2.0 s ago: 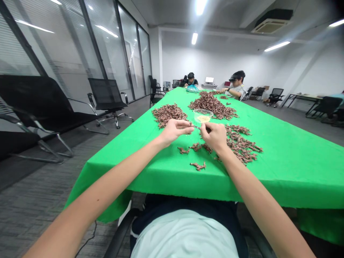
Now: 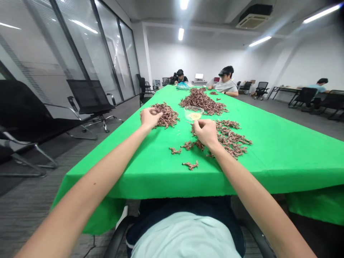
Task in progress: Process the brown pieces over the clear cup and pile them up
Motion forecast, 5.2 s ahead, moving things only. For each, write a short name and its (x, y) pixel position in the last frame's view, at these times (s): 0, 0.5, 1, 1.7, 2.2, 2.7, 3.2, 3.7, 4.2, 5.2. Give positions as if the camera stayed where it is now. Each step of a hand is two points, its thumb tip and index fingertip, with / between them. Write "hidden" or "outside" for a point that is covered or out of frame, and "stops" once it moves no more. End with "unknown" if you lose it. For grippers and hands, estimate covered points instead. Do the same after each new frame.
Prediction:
small metal hand tool: (193, 125) (194, 124) (195, 125) (196, 125) (196, 125) (200, 124) (198, 127) (196, 129) (196, 129) (201, 123)
brown twig-like piece: (188, 145) (188, 145) (190, 144) (191, 154) (191, 152) (190, 133) (192, 132) (191, 131) (191, 131) (189, 124)
left hand: (163, 114)/(157, 111) (187, 150)/(184, 145) (187, 148)/(190, 141) (191, 153)/(191, 148) (189, 156)/(190, 153) (189, 135)/(191, 132) (190, 134)/(191, 129) (190, 134)/(191, 129) (190, 134)/(188, 129) (191, 130)/(190, 127)
right hand: (195, 123)/(197, 132) (196, 121)/(199, 131) (197, 122)/(201, 130) (199, 124)/(203, 131) (199, 125)/(203, 131) (200, 125)/(205, 133) (198, 127)/(204, 134) (197, 127)/(202, 135) (198, 126)/(203, 135) (202, 121)/(205, 131)

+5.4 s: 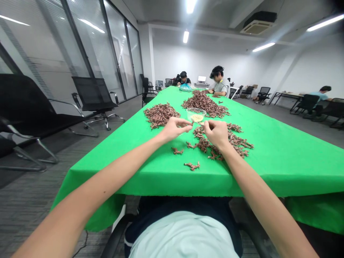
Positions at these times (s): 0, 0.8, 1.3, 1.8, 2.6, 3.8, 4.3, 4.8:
brown twig-like piece: (192, 124) (192, 126) (192, 127) (190, 125) (192, 127) stops

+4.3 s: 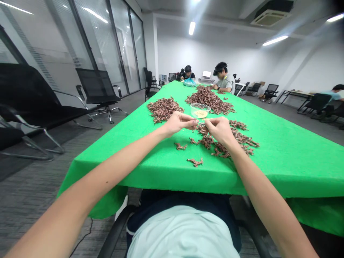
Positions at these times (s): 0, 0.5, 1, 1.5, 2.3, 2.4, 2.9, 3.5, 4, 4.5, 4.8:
left hand: (198, 125)/(198, 123) (196, 123)/(197, 123) (196, 123)/(197, 124) (196, 124)/(197, 125) (196, 131)/(197, 124) (196, 130)/(197, 124) (196, 132)/(198, 123) (198, 133)/(199, 125) (198, 129)/(200, 121) stops
right hand: (206, 122)/(208, 133) (207, 120)/(209, 125) (206, 121)/(208, 125) (206, 122)/(209, 127) (208, 122)/(212, 132) (208, 121)/(214, 131) (207, 121)/(213, 132) (207, 121)/(211, 131) (211, 118)/(213, 127) (210, 119)/(214, 129) (208, 120)/(209, 128)

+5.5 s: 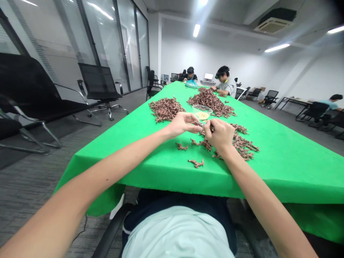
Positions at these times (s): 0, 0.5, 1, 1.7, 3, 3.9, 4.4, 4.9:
small metal hand tool: (205, 126) (205, 126) (212, 121) (210, 123) (203, 127) (207, 123) stops
brown twig-like piece: (199, 125) (197, 123) (196, 123) (192, 125) (161, 108) hidden hidden hidden
brown twig-like piece: (195, 143) (195, 143) (195, 143) (195, 143) (195, 143) (196, 139) (194, 141) (196, 130)
left hand: (203, 131)/(199, 125) (203, 130)/(199, 125) (200, 131)/(199, 124) (195, 131)/(195, 126) (165, 110)/(164, 108) (195, 141)/(195, 140) (192, 146)/(194, 141) (197, 134)/(196, 133)
right hand: (208, 122)/(209, 129) (207, 123)/(210, 129) (216, 119)/(217, 129) (212, 121)/(213, 130) (206, 125)/(210, 133) (210, 122)/(213, 131) stops

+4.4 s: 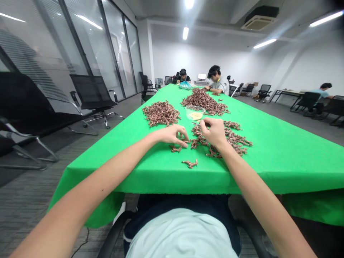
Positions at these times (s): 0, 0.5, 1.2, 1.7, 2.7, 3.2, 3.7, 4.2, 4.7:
brown twig-like piece: (187, 142) (189, 131) (189, 123) (186, 121) (191, 126) (192, 127) (191, 124) (191, 118) (190, 119)
left hand: (186, 147)/(188, 142) (190, 135)/(189, 133) (190, 124)/(191, 123) (188, 126)/(188, 122) (191, 127)/(193, 125) (190, 124)/(193, 125) (191, 124)/(194, 123) (191, 123)/(192, 118) (192, 124)/(193, 120)
right hand: (201, 122)/(205, 130) (201, 123)/(204, 131) (202, 123)/(207, 132) (201, 123)/(206, 132) (203, 123)/(204, 126) (202, 123)/(204, 125) (204, 121)/(203, 126) (199, 119)/(199, 131) (198, 120)/(198, 130)

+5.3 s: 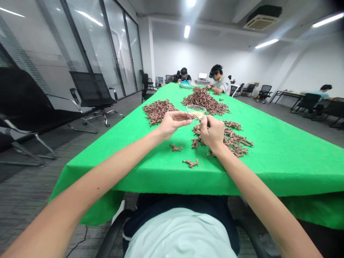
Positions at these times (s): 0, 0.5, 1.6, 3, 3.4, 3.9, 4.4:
brown twig-like piece: (192, 117) (192, 119) (193, 126) (193, 118) (193, 119) (194, 119) (194, 122)

